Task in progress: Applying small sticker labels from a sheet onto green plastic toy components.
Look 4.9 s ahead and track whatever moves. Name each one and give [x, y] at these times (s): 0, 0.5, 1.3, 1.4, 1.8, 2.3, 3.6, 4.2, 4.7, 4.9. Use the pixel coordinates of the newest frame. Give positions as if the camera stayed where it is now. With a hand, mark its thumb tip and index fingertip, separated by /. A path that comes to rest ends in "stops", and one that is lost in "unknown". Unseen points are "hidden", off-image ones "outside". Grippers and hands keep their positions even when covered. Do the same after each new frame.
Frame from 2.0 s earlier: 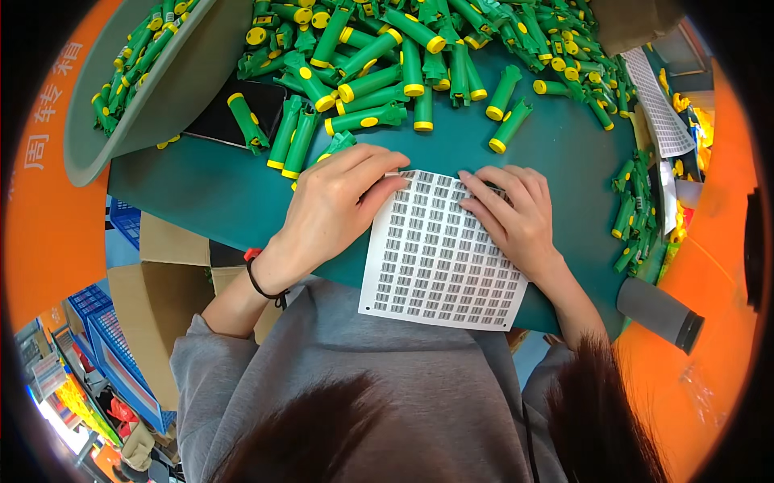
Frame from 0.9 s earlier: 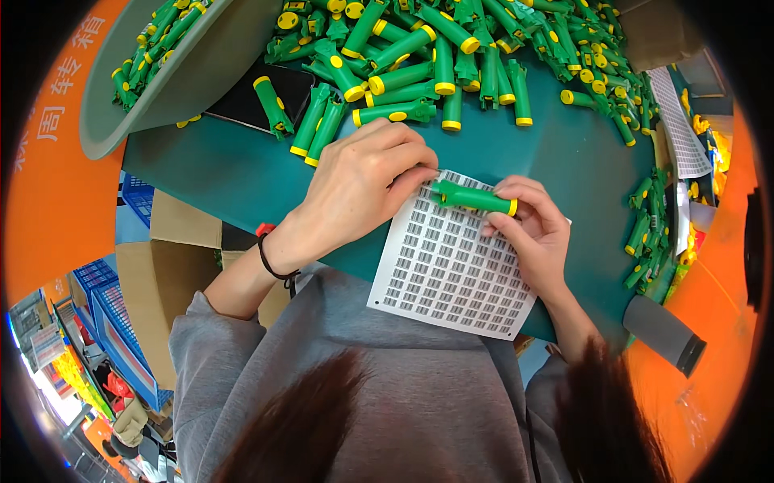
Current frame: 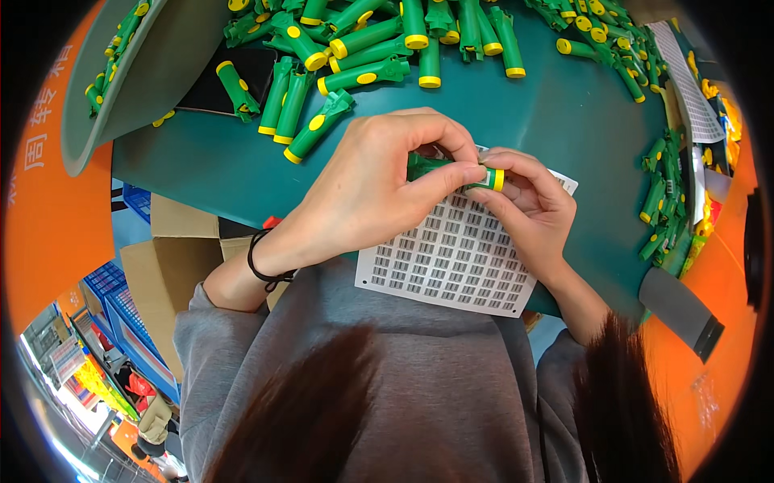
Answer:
white barcode sticker sheet: [453, 242] [453, 242] [449, 230] [451, 229] [459, 225] [453, 234] stops
green toy tube with yellow cap: [508, 43] [508, 43] [508, 43] [508, 43] [508, 43] [482, 132] [464, 150] [466, 151] [494, 158] [472, 160]
small barcode sticker: hidden hidden hidden hidden hidden [509, 141] [493, 158] [490, 157] [499, 162] [492, 160]
left hand: [465, 174]/[460, 163] [479, 179]/[473, 157] [429, 147]/[426, 130] [429, 149]/[425, 134] [427, 140]/[423, 128] [488, 141]/[485, 124] [475, 154]/[472, 142] [478, 151]/[473, 137] [496, 131]/[486, 174] [493, 145]/[486, 167]
right hand: [477, 199]/[486, 156] [480, 201]/[486, 164] [486, 169]/[490, 146] [486, 169]/[490, 147] [519, 71]/[536, 50] [522, 165]/[533, 117] [504, 183]/[507, 133] stops

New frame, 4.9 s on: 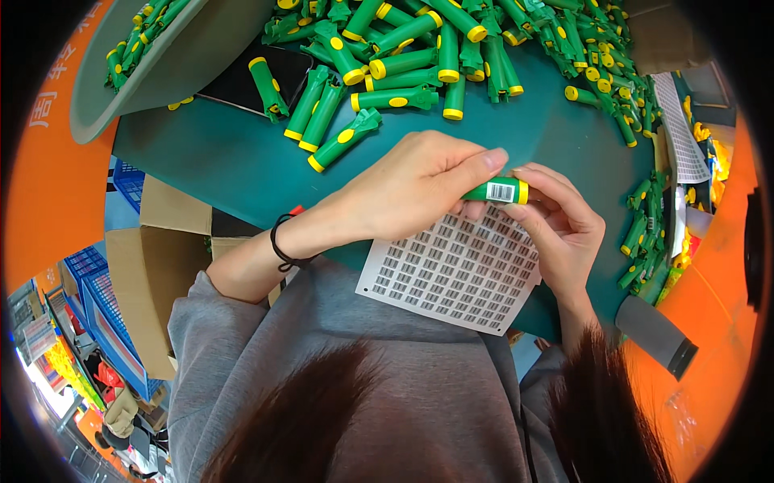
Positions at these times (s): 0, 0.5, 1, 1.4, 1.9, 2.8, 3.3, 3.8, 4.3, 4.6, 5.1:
green toy tube with yellow cap: [508, 69] [508, 69] [508, 69] [531, 71] [521, 168] [513, 177] [516, 184] [514, 182] stops
small barcode sticker: hidden hidden hidden [484, 144] [545, 180] [530, 182] [530, 186] stops
left hand: [506, 180]/[494, 198] [278, 5]/outside [451, 181]/[459, 169] [466, 149]/[464, 132] [528, 177]/[527, 164] [511, 177]/[508, 165] [519, 157]/[520, 146] [503, 181]/[512, 168] [498, 177]/[502, 165] [494, 175]/[494, 164] [498, 182]/[511, 166]
right hand: [508, 213]/[516, 170] [492, 196]/[499, 176] [492, 176]/[497, 162] [530, 93]/[542, 71] [528, 202]/[549, 160] [525, 206]/[544, 166] [532, 210]/[549, 171] [528, 208]/[543, 168] [525, 207]/[537, 166] stops

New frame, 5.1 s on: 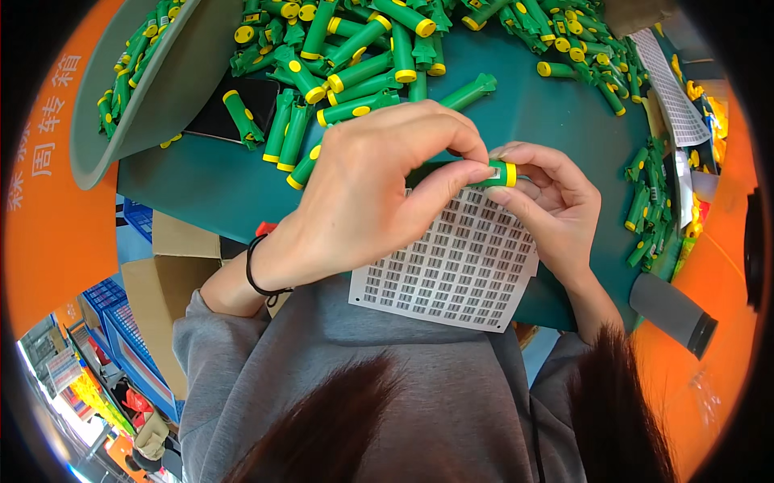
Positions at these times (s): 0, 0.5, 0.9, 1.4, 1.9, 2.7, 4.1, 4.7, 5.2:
green toy tube with yellow cap: [466, 93] [466, 93] [466, 93] [466, 93] [466, 93] [466, 93] [476, 155] [473, 161] [470, 162]
small barcode sticker: hidden hidden hidden hidden hidden [466, 177] [490, 148] [503, 165] [499, 164]
left hand: [463, 173]/[473, 155] [468, 171]/[466, 160] [468, 172]/[466, 158] [473, 171]/[470, 155] [489, 153]/[470, 194] [440, 186]/[451, 177] [468, 159]/[470, 122] [480, 159]/[480, 150] [481, 155]/[480, 141]
right hand: [496, 194]/[502, 149] [492, 198]/[500, 154] [490, 198]/[498, 154] [491, 197]/[498, 153] [489, 203]/[508, 137] [478, 192]/[484, 176] [511, 185]/[516, 136] [508, 189]/[511, 141] [505, 193]/[510, 143]

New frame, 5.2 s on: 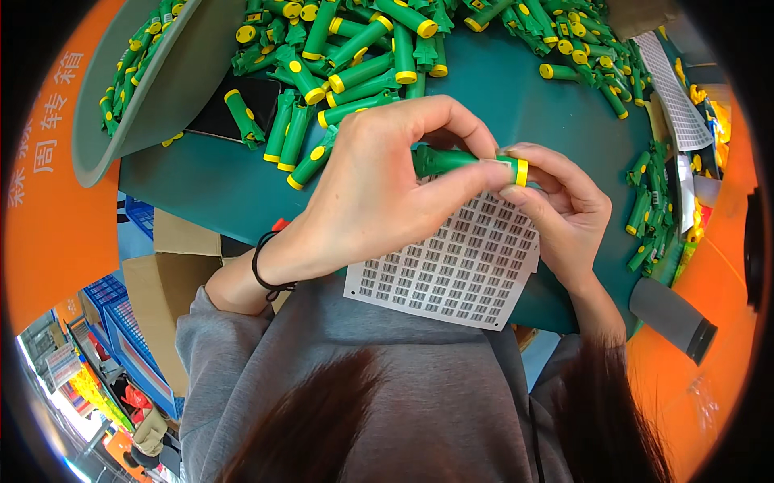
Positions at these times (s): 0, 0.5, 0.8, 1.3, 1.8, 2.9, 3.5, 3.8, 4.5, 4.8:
white barcode sticker sheet: [443, 249] [443, 249] [438, 244] [439, 237] [446, 228] [438, 238] [438, 238] [438, 238] [436, 227] [439, 232]
green toy tube with yellow cap: [559, 72] [559, 72] [559, 72] [559, 72] [559, 72] [474, 167] [471, 170] [471, 172] hidden hidden
left hand: [481, 159]/[480, 144] [245, 31]/[254, 23] [439, 162]/[462, 138] [441, 182]/[455, 164] [453, 163]/[452, 151] [480, 171]/[479, 153] [480, 168]/[477, 156] [490, 166]/[481, 160] [388, 100]/[404, 64] [459, 182]/[478, 162]
right hand: [505, 197]/[511, 146] [517, 170]/[523, 128] [492, 198]/[498, 179] [485, 183]/[487, 168] [495, 163]/[496, 132] [514, 184]/[511, 141] [507, 192]/[509, 144] [510, 191]/[508, 147] [504, 191]/[509, 171] [508, 179]/[503, 170]

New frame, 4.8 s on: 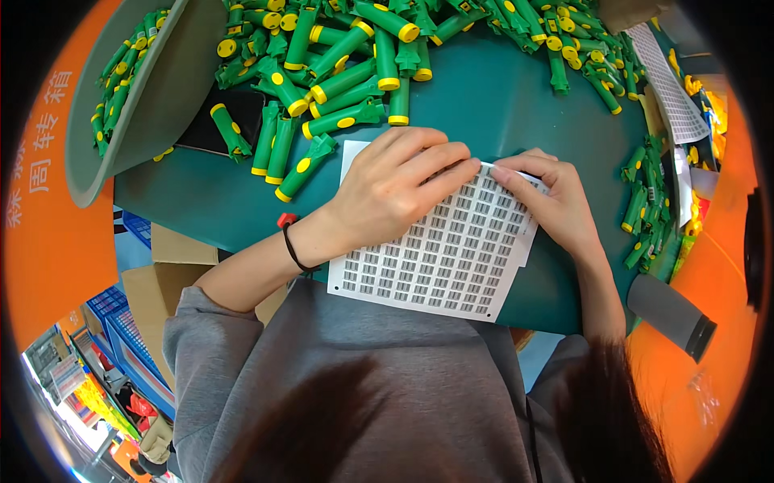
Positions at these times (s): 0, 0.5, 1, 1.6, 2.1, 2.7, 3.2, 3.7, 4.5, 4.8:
green toy tube with yellow cap: [558, 68] [558, 68] [567, 69] [514, 136] [472, 175] [453, 202] [456, 206] [450, 144] hidden hidden
small barcode sticker: hidden hidden [476, 160] [462, 133] [480, 81] [496, 193] [493, 189] hidden hidden hidden
left hand: [447, 185]/[466, 164] [455, 174]/[461, 163] [456, 161]/[454, 149] [444, 137]/[437, 123] [470, 173]/[456, 79] [473, 190]/[471, 175] [471, 185]/[466, 171] [417, 150]/[421, 146] [469, 185]/[479, 172] [461, 183]/[465, 171]
right hand: [499, 180]/[494, 170] [500, 176]/[494, 170] [562, 63]/[575, 64] [528, 144]/[520, 116] [507, 182]/[495, 148] [496, 209]/[498, 159] unknown

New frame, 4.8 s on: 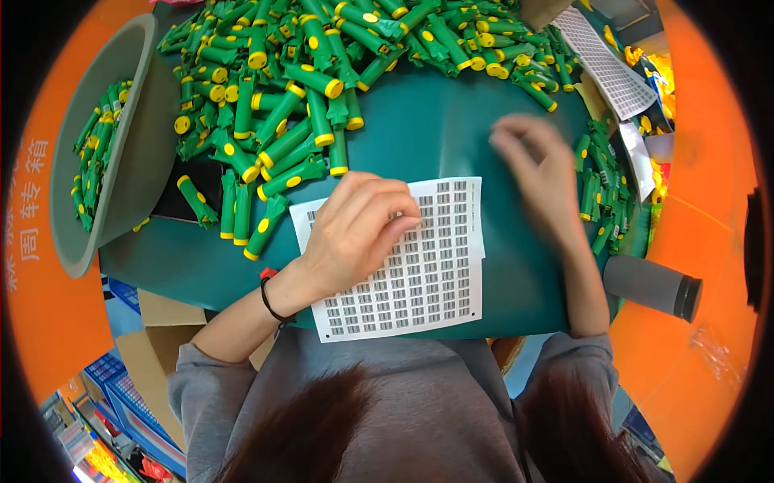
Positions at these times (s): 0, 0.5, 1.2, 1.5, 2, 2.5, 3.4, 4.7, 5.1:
white barcode sticker sheet: [393, 260] [389, 265] [389, 265] [389, 265] [389, 265] [394, 266] [385, 273] stops
green toy tube with yellow cap: [537, 94] [445, 201] [425, 226] [426, 228] [420, 230] hidden hidden hidden hidden
green toy tube with yellow cap: hidden [534, 95] [534, 95] [534, 95] [534, 95] [534, 95] [534, 95] [521, 114] [445, 209]
small barcode sticker: hidden [445, 139] [452, 232] [452, 231] hidden hidden hidden hidden hidden
small barcode sticker: hidden hidden hidden hidden hidden hidden hidden [421, 193] [448, 224]
left hand: [408, 217]/[407, 206] [434, 232]/[416, 145] [432, 235]/[426, 222] [433, 231]/[428, 219] [441, 229]/[432, 237] [350, 177]/[346, 147] [429, 219]/[440, 196] [406, 194]/[407, 181] [427, 222]/[423, 211]
right hand: [500, 142]/[507, 130] [482, 187]/[464, 174] [456, 246]/[454, 205] [456, 247]/[454, 205] [450, 250]/[446, 208] [475, 195]/[467, 189] [468, 202]/[451, 207] [523, 137]/[529, 116] [468, 225]/[476, 201]

